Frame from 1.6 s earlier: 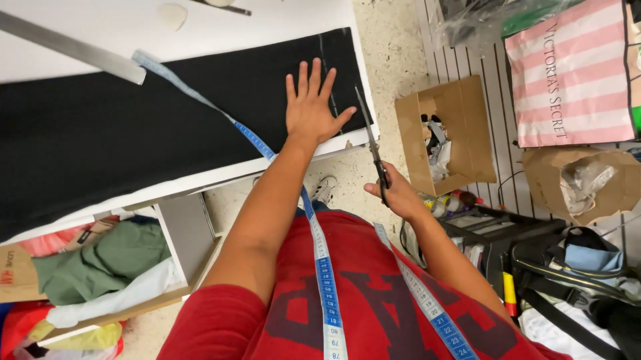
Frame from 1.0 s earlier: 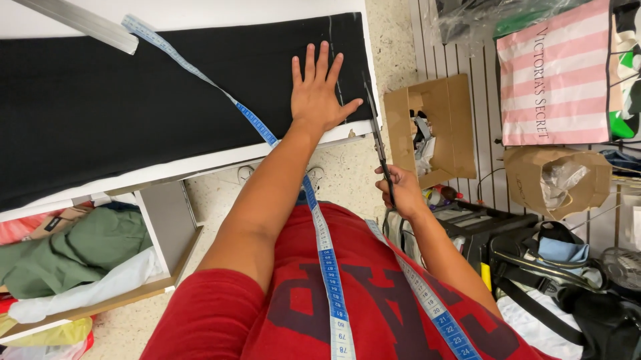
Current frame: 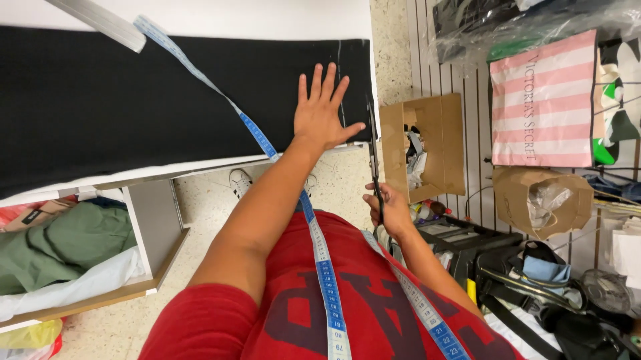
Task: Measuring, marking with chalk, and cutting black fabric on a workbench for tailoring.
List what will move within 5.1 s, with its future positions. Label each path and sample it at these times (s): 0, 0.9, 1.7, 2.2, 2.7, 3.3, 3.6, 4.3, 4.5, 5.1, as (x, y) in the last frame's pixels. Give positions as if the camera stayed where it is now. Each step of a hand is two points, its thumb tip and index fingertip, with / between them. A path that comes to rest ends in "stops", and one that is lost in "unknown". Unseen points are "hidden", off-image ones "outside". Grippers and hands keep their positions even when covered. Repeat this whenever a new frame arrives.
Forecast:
black-handled tailor's scissors: (374, 164) (373, 168) (371, 172) (372, 161) (373, 161) (371, 164) (373, 151) (369, 159) (372, 143) (371, 157)
black trousers: (168, 102) (172, 113) (167, 114) (173, 116) (175, 119) (173, 118) (174, 120) stops
left hand: (365, 125)/(347, 77) (365, 141)/(347, 93) (366, 146)/(349, 99) (366, 144)/(348, 99) (360, 118)/(357, 87) (361, 120)/(358, 89) (362, 122)/(359, 91) (360, 128)/(359, 97) stops
right hand: (366, 196)/(367, 191) (363, 197)/(364, 189) (362, 204)/(364, 195) (360, 192)/(364, 182) (361, 191)/(363, 180) (363, 197)/(364, 190) (357, 183)/(362, 173) (356, 189)/(361, 184) (356, 176)/(362, 166) (359, 189)/(362, 182)

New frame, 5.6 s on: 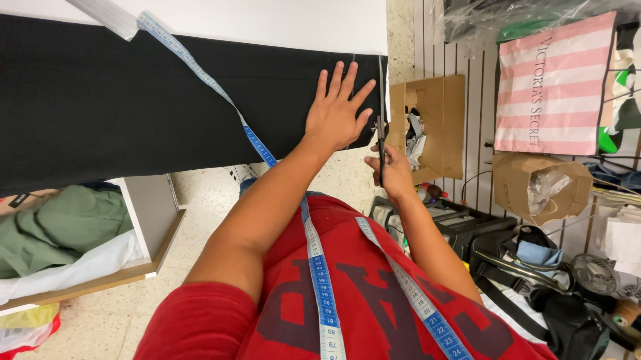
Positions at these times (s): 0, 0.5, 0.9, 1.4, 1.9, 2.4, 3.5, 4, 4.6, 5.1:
black-handled tailor's scissors: (382, 125) (383, 120) (381, 119) (383, 120) (380, 99) (383, 101) (377, 87) (374, 86) (402, 78) outside
black trousers: (176, 104) (176, 104) (177, 105) (174, 105) (158, 105) (161, 105) (162, 105) (162, 103) (171, 103) (149, 102)
left hand: (372, 110)/(373, 80) (370, 111)/(373, 81) (370, 110)/(374, 81) (379, 83)/(367, 49) (373, 73)/(357, 61) (375, 53)/(362, 53) (370, 57)/(364, 46) (368, 53)/(363, 48) (367, 146)/(369, 88) (361, 132)/(368, 99)
right hand: (367, 158)/(372, 152) (367, 151)/(371, 146) (369, 154)/(373, 149) (369, 160)/(370, 148) (366, 137)/(368, 122) (373, 144)/(374, 135) (365, 123)/(367, 111) (364, 125)/(363, 109) (398, 120)/(416, 97) (370, 42)/(375, 16)

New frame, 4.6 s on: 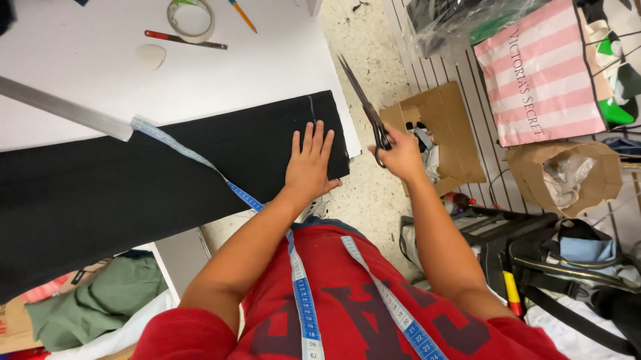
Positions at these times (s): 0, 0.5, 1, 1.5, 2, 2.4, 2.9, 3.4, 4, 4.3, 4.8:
black-handled tailor's scissors: (369, 110) (263, 16) stops
black trousers: (165, 182) (151, 184) (146, 185) (129, 190) (31, 212) outside outside outside outside outside outside
slim utility knife with red end: (185, 40) (185, 40) (185, 40) (185, 40) (185, 40) (185, 40) (185, 40) (185, 40) (189, 38) (201, 69) (240, 161)
left hand: (343, 178)/(331, 129) (339, 167)/(336, 137) (352, 155)/(329, 138) (302, 135)/(303, 131) (231, 134)/(238, 139) (186, 153)/(190, 160) (149, 141)/(156, 146) (215, 217)/(224, 207) (177, 183)/(180, 153) (164, 165)/(176, 164) (181, 146)/(194, 135)
right hand: (371, 148)/(383, 124) (322, 91)/(322, 70) (348, 131)/(342, 119) (311, 139)/(310, 113) (243, 153)/(246, 115) (249, 119)/(250, 101) (251, 127)/(250, 120) (221, 136)/(213, 130) (223, 52)/(218, 45) (247, 62)/(245, 59) (219, 151)/(224, 146)

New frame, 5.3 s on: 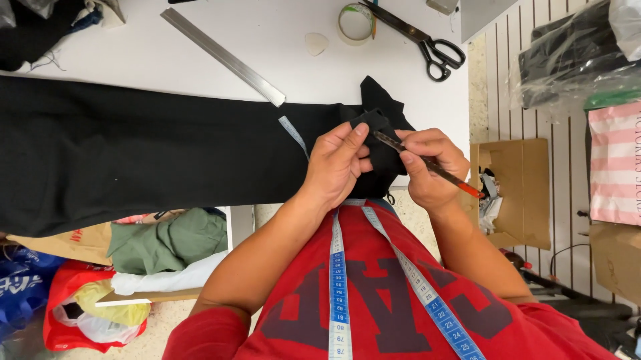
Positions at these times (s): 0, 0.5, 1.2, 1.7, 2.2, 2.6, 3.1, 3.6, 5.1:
black trousers: (195, 152) (197, 155) (193, 151) (197, 151) (194, 152) (193, 153) (190, 153) (181, 159) (185, 155)
slim utility knife with red end: (429, 164) (443, 159) (438, 156) (434, 179) (422, 162) (436, 179) (421, 137) (423, 180) (418, 154)
left hand: (365, 128)/(378, 127) (377, 134)/(380, 123) (383, 161)/(400, 106) (383, 150)/(395, 85) (369, 155)/(377, 122) (376, 162)/(382, 89) (375, 132)/(373, 110) (367, 157)/(379, 87) (367, 137)/(371, 122)
right hand: (403, 152)/(408, 149) (402, 150)/(405, 145) (415, 146)/(407, 136) (411, 167)/(404, 157) (399, 154)/(391, 145) (414, 170)/(403, 157) (402, 130)/(392, 119) (405, 169)/(396, 156) (397, 144)/(387, 137)

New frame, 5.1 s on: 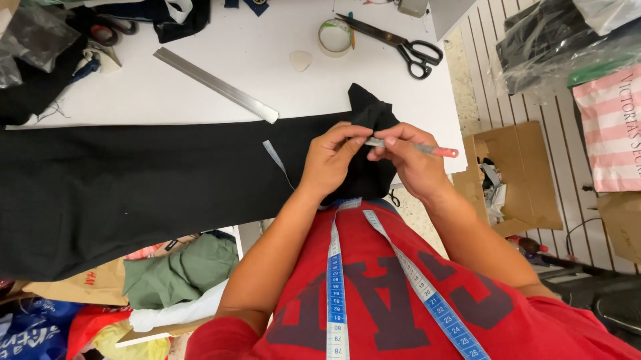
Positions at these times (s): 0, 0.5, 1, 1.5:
slim utility knife with red end: (412, 147) (427, 148) (415, 125) (399, 126)
left hand: (361, 138)/(362, 124) (372, 156)/(376, 98) (372, 133)/(365, 97) (354, 133)/(359, 164)
right hand: (390, 141)/(380, 135) (401, 136)/(392, 127) (389, 120)/(395, 123) (379, 119)/(392, 127)

